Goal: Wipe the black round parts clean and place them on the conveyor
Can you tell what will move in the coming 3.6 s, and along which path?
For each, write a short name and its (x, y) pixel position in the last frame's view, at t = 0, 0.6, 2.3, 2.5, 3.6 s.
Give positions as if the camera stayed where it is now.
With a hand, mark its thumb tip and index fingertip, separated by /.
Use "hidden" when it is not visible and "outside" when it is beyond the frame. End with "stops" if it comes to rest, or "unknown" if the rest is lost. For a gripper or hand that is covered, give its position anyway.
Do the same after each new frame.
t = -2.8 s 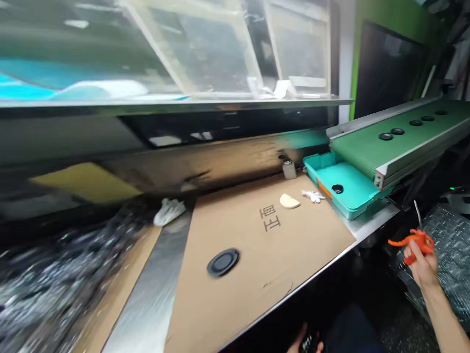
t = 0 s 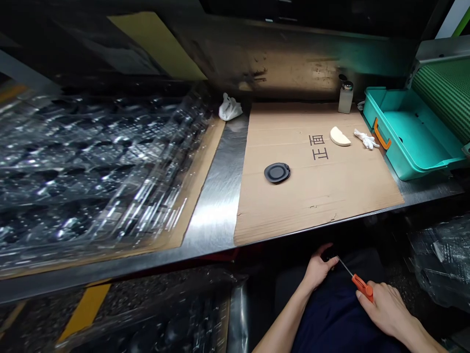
black round part: (328, 254) (327, 255) (190, 272) (2, 215) (32, 102)
left hand: (338, 258)/(333, 245) (331, 248)/(327, 243) (204, 281)/(224, 236) (59, 213)/(68, 181) (81, 117)/(48, 105)
right hand: (362, 290)/(368, 303) (360, 296)/(367, 309) (315, 140)/(319, 148) (299, 142)/(303, 150) (298, 150)/(299, 157)

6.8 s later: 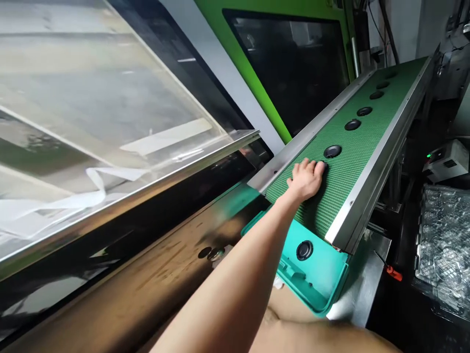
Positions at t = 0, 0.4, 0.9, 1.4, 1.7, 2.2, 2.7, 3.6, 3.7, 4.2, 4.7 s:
black round part: (317, 169) (206, 307) outside outside outside outside outside outside outside outside outside
cream half-round sponge: hidden hidden outside outside outside outside outside (218, 338) outside outside outside
left hand: (320, 161)/(311, 160) (218, 292)/(212, 290) outside outside/(201, 347) outside outside/(194, 346) outside/(202, 351) outside outside outside outside

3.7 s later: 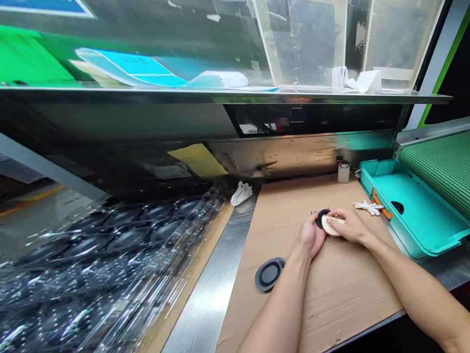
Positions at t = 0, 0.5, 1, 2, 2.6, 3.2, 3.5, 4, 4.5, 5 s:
black round part: (322, 219) (323, 217) (324, 215) (310, 214) (317, 217) (326, 224) (329, 230) stops
cream half-round sponge: (331, 226) (335, 220) (328, 225) (340, 219) (344, 226) stops
small white cloth: (369, 207) (369, 207) (369, 207) (369, 207) (350, 201) (337, 217) (338, 221) hidden hidden hidden
left hand: (319, 211)/(326, 207) (320, 210)/(327, 209) (320, 211)/(327, 210) (300, 208)/(318, 208) (306, 208)/(326, 209) (319, 208)/(334, 219) (324, 209)/(338, 231) (327, 211)/(338, 235) (327, 215)/(337, 235) (329, 215)/(340, 229)
right hand: (330, 217)/(328, 215) (333, 217)/(333, 218) (330, 216)/(330, 214) (340, 212)/(343, 217) (350, 201)/(349, 204) (331, 215)/(328, 215) (333, 220)/(332, 223) (334, 221)/(336, 226) stops

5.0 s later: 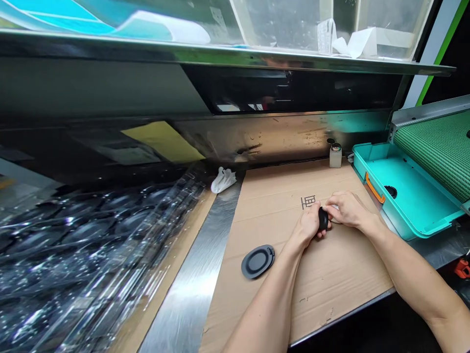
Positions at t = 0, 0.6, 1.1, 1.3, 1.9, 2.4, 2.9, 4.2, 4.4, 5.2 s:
black round part: (322, 219) (323, 219) (324, 220) (323, 221) (303, 210) (309, 208) (311, 208) (311, 208) (306, 208) (323, 206)
small white cloth: hidden hidden hidden hidden hidden (329, 190) (311, 217) (322, 205) (336, 190) (345, 194)
left hand: (319, 201)/(331, 216) (320, 200)/(330, 217) (321, 201)/(330, 221) (321, 203)/(331, 220) (302, 204)/(314, 202) (303, 198)/(320, 200) (299, 195)/(318, 205) (298, 195)/(319, 201) (293, 199)/(317, 198) (338, 212)/(304, 184)
right hand: (325, 208)/(329, 212) (325, 207)/(325, 209) (326, 208)/(326, 212) (326, 209)/(327, 213) (334, 196)/(333, 200) (329, 190)/(328, 190) (312, 219)/(308, 221) (324, 207)/(319, 209) (337, 191)/(333, 191) (345, 192)/(343, 191)

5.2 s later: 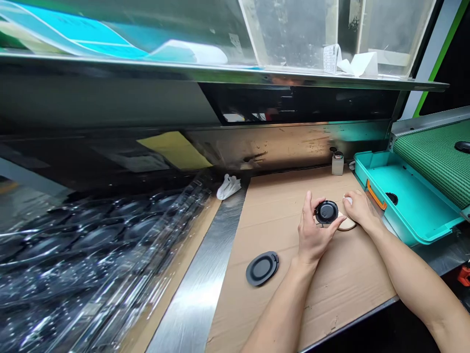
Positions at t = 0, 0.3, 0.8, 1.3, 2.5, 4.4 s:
black round part: (327, 212) (326, 211) (326, 211) (327, 210) (321, 223) hidden
black round part: (463, 147) (463, 147) (463, 147) hidden hidden outside
left hand: (342, 218)/(310, 191) (341, 215)/(308, 189) (341, 216)/(311, 190) (336, 212)/(322, 198) (328, 229)/(320, 213) (461, 155)/(453, 147)

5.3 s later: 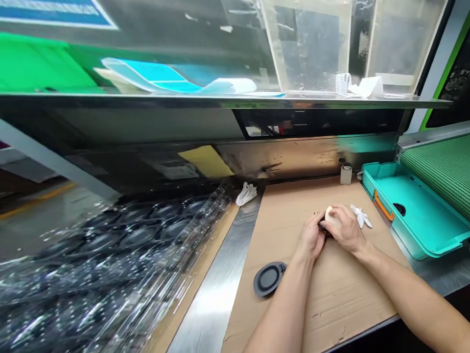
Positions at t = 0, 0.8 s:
left hand: (324, 212)/(327, 212) (325, 211)/(337, 206)
right hand: (325, 221)/(329, 214) (325, 223)/(325, 204)

